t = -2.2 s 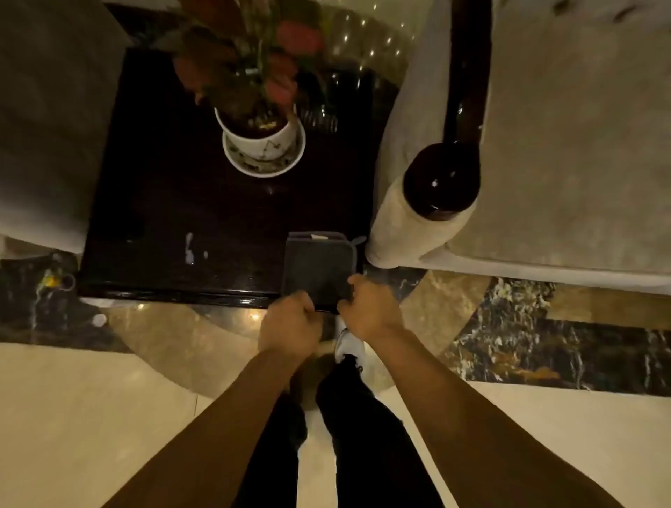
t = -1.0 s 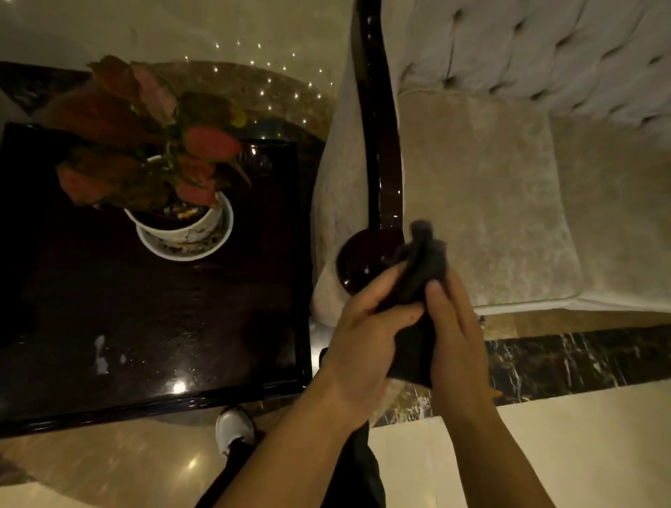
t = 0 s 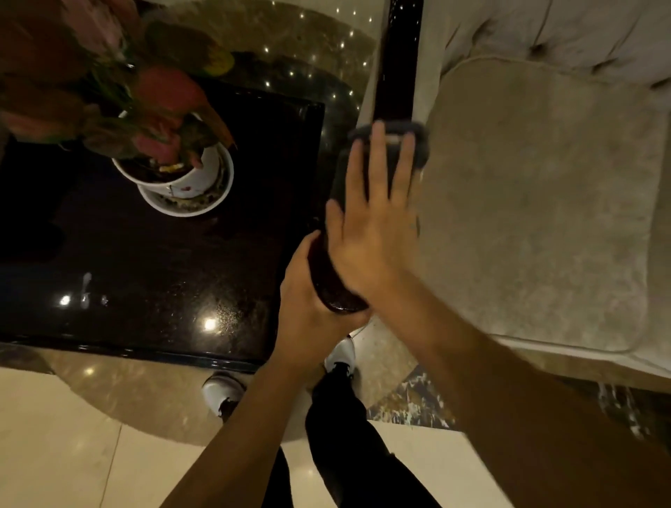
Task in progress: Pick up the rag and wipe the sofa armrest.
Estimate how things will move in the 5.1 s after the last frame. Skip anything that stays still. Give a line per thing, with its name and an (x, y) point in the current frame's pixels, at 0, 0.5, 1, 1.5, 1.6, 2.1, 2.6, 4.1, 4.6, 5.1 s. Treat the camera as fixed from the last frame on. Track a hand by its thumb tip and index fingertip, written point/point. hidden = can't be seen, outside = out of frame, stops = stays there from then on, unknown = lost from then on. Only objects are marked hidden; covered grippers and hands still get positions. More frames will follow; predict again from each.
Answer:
dark grey rag: (380, 173) (385, 184) (399, 83) outside outside outside outside outside outside outside
left hand: (376, 295)/(330, 226) (392, 299)/(321, 225) (402, 171)/(367, 144) (427, 79)/(381, 45) (427, 71)/(386, 42) outside outside outside outside outside
right hand: (337, 197)/(363, 143) (328, 215)/(341, 173) (357, 121)/(371, 70) (369, 23)/outside (375, 12)/outside outside outside outside outside outside

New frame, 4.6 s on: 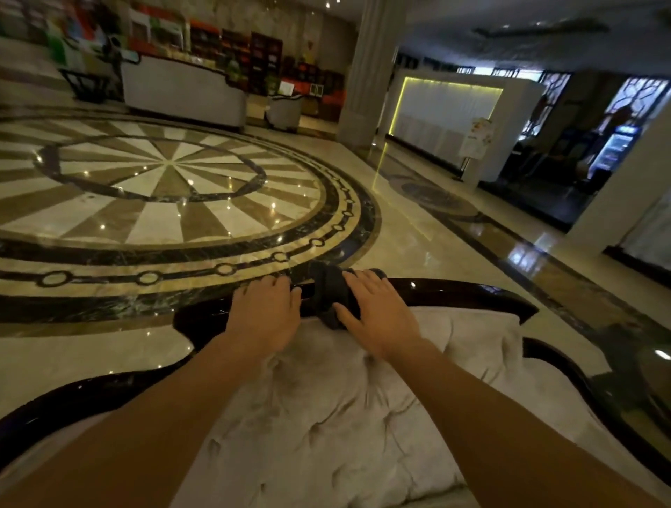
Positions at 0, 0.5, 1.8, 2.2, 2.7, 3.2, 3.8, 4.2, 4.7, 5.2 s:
dark grey rag: (338, 293) (416, 291) (513, 305) (491, 336) (534, 349) (642, 452) outside outside outside outside
left hand: (298, 285)/(293, 284) (402, 286)/(376, 277) (521, 296)/(496, 292) (531, 304)/(513, 305) (516, 345)/(503, 343) (606, 396)/(578, 385) outside outside outside outside
right hand: (335, 299)/(345, 267) (419, 280)/(406, 266) (523, 295)/(512, 298) (497, 328)/(484, 326) (534, 336)/(527, 340) (638, 437)/(635, 439) outside outside outside outside

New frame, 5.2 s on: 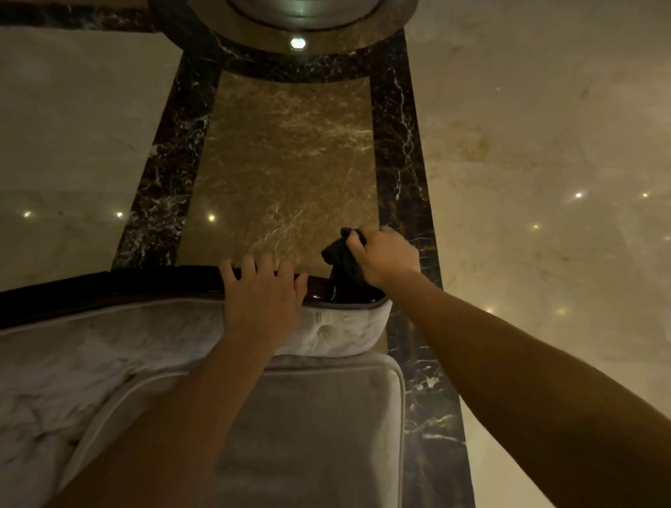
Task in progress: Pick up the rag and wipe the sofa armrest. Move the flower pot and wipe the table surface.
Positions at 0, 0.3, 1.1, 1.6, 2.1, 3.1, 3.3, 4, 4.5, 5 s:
dark grey rag: (349, 260) (400, 307) hidden hidden hidden hidden hidden hidden hidden hidden
left hand: (297, 277)/(277, 278) (312, 294)/(290, 266) unknown
right hand: (352, 235)/(359, 240) (400, 295)/(410, 300) unknown

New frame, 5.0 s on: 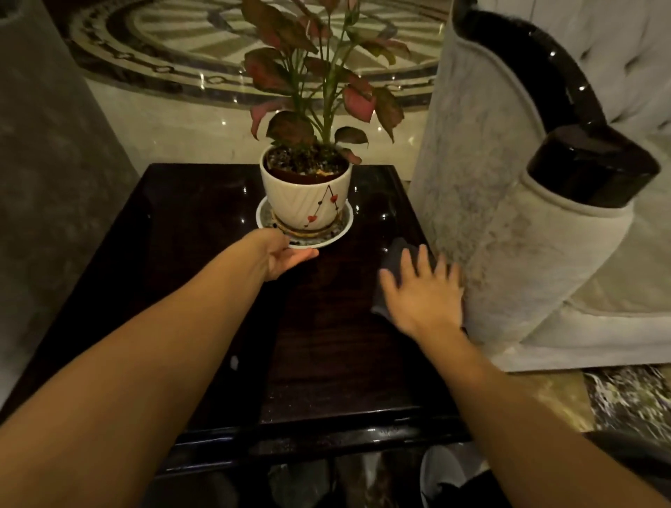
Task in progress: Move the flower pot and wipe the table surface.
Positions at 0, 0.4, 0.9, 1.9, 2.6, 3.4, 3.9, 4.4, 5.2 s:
dark grey rag: (409, 285) (425, 312) (419, 329) (373, 240) (376, 233) (386, 189) (385, 175) (364, 173) (384, 270)
white flower pot with red-leaved plant and saucer: (305, 192) (299, 197) (297, 196) (281, 197) (253, 192) (226, 179) (228, 178) (230, 176) (288, 188)
left hand: (287, 246)/(294, 242) (276, 249)/(282, 246) (280, 252)/(284, 245) (253, 248)/(258, 236) (240, 247)/(236, 233) (219, 234)/(213, 226) (224, 235)/(219, 230) (222, 234)/(217, 229) (272, 244)/(267, 238)
right hand: (387, 274)/(408, 251) (403, 303)/(420, 272) (367, 318)/(394, 283) (347, 231)/(358, 207) (339, 223)/(356, 201) (361, 180)/(383, 167) (375, 163)/(398, 160) (330, 163)/(349, 159) (355, 295)/(339, 262)

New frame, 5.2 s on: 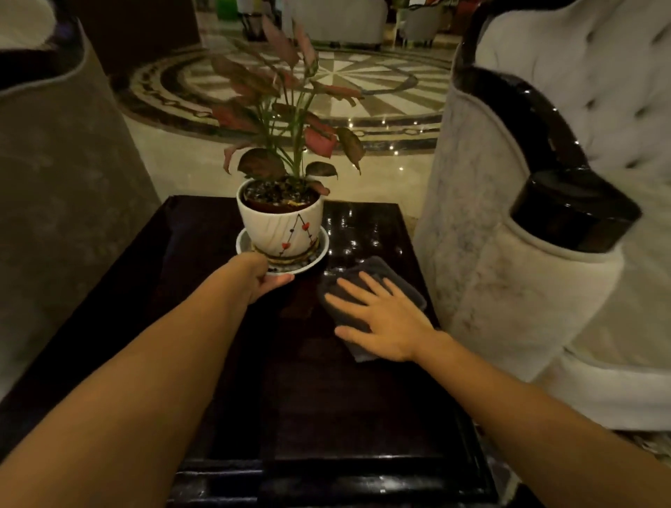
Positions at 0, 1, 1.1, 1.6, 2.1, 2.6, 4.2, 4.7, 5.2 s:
dark grey rag: (370, 304) (297, 392) (292, 347) (248, 367) (218, 408) (253, 386) (128, 439) (159, 439) (190, 439)
white flower pot with red-leaved plant and saucer: (281, 220) (357, 241) stops
left hand: (266, 273)/(263, 268) (243, 255)/(231, 276) (174, 261)/(167, 281) (109, 334)/(99, 318) (112, 339)/(97, 317) (111, 371)/(101, 338) (196, 327)/(170, 288) (234, 334)/(197, 287) (203, 338)/(191, 293)
right hand: (337, 328)/(326, 294) (256, 421)/(242, 374) (241, 361)/(243, 320) (215, 386)/(200, 352) (175, 440)/(166, 391) (203, 414)/(211, 359) outside/(39, 451) unknown

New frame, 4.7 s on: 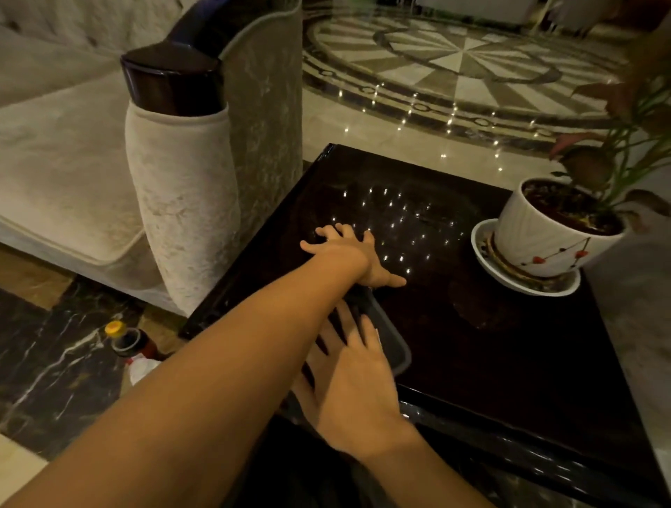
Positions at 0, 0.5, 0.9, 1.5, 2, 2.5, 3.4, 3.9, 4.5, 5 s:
dark grey rag: (357, 350) (384, 360) (384, 294) (364, 244) (367, 198) (375, 180) (408, 191) (423, 221) (429, 296) (543, 374)
left hand: (405, 284)/(366, 232) (383, 278)/(363, 236) (356, 261)/(333, 232) (374, 285)/(323, 219) (374, 292)/(362, 236) (375, 289)/(360, 236) (374, 290)/(361, 237) (372, 288)/(333, 224) (375, 304)/(341, 236) (482, 268)/(464, 256)

